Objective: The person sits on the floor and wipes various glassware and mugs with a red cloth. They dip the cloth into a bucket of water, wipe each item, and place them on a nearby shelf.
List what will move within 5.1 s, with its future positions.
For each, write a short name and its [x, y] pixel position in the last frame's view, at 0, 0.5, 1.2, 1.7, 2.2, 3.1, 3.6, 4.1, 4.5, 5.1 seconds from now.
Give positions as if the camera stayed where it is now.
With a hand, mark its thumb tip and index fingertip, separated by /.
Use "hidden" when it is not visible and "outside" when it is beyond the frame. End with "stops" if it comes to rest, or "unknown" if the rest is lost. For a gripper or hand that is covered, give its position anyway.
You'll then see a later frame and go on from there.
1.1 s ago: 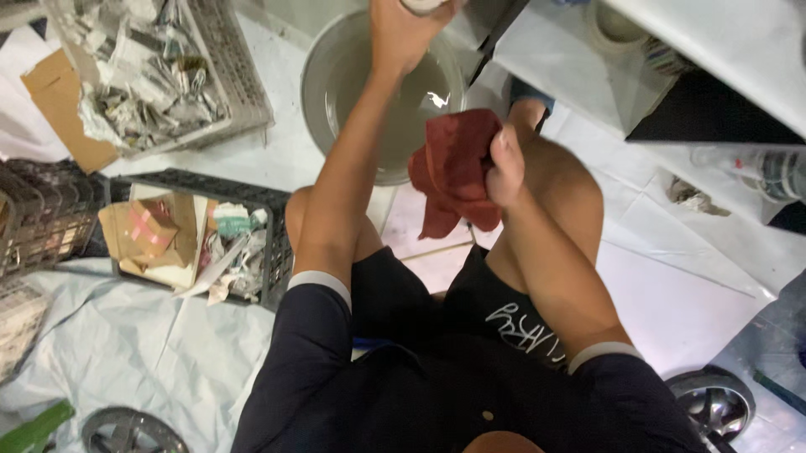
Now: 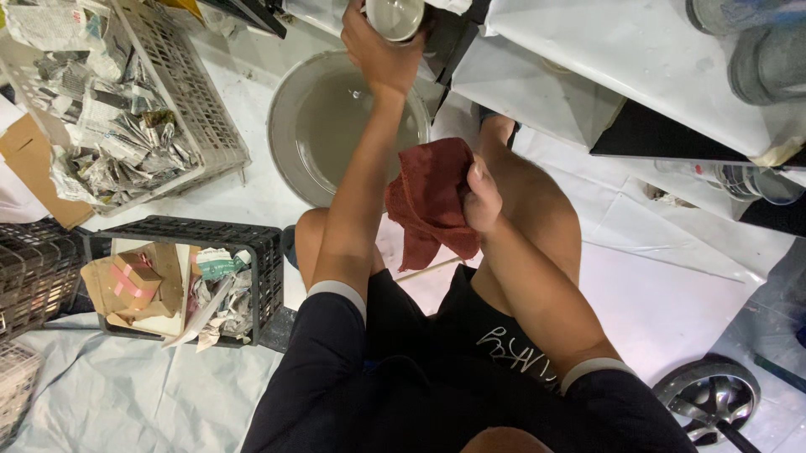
red cloth: [431, 201] [442, 164] [515, 181] [544, 164] [365, 382] [377, 240] [363, 248] [370, 237] [360, 244] [408, 178]
white ceramic cup: [394, 16] outside outside outside outside hidden hidden hidden hidden hidden
clear drinking glass: hidden hidden outside outside [461, 168] [348, 245] [334, 247] [332, 255] [333, 229] [362, 256]
left hand: [421, 30]/outside [402, 47]/[362, 36] outside [709, 10]/[701, 3] [358, 336]/[354, 302] [352, 240]/[352, 236] [346, 236]/[345, 233] [355, 256]/[333, 240] [355, 236]/[335, 208] [361, 264]/[356, 226]
right hand: [477, 169]/[436, 161] [500, 115]/[452, 108] [579, 144]/[543, 126] [626, 137]/[584, 113] [433, 425]/[403, 373] [388, 258]/[363, 221] [370, 264]/[350, 230] [381, 264]/[349, 220] [372, 270]/[351, 230] [427, 171]/[412, 155]

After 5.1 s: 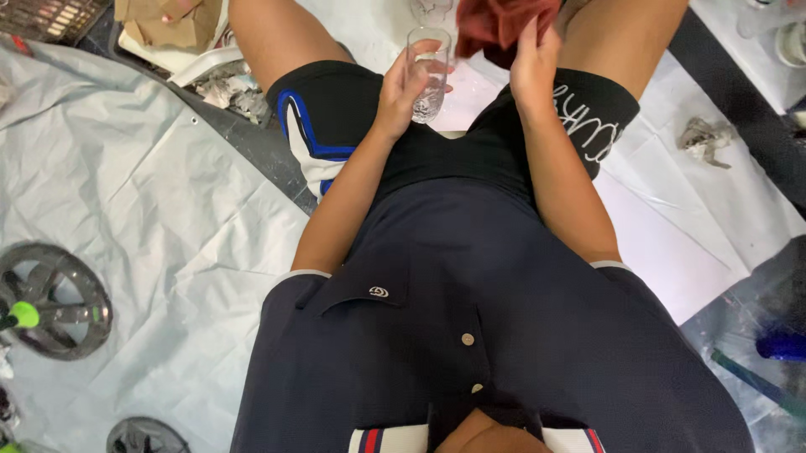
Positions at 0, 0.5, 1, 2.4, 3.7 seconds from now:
red cloth: [501, 25] [450, 63] [470, 64] [495, 49] [393, 95]
clear drinking glass: [427, 76] [432, 79] [439, 89] [411, 78] [399, 39]
left hand: [426, 73]/[435, 45] [453, 98]/[434, 53] [452, 111]/[444, 71] [416, 90]/[418, 56] [389, 51]/[400, 24]
right hand: [526, 16]/[516, 4] [459, 112]/[461, 81] [464, 108]/[469, 102] [537, 36]/[518, 52] [414, 84]/[427, 41]

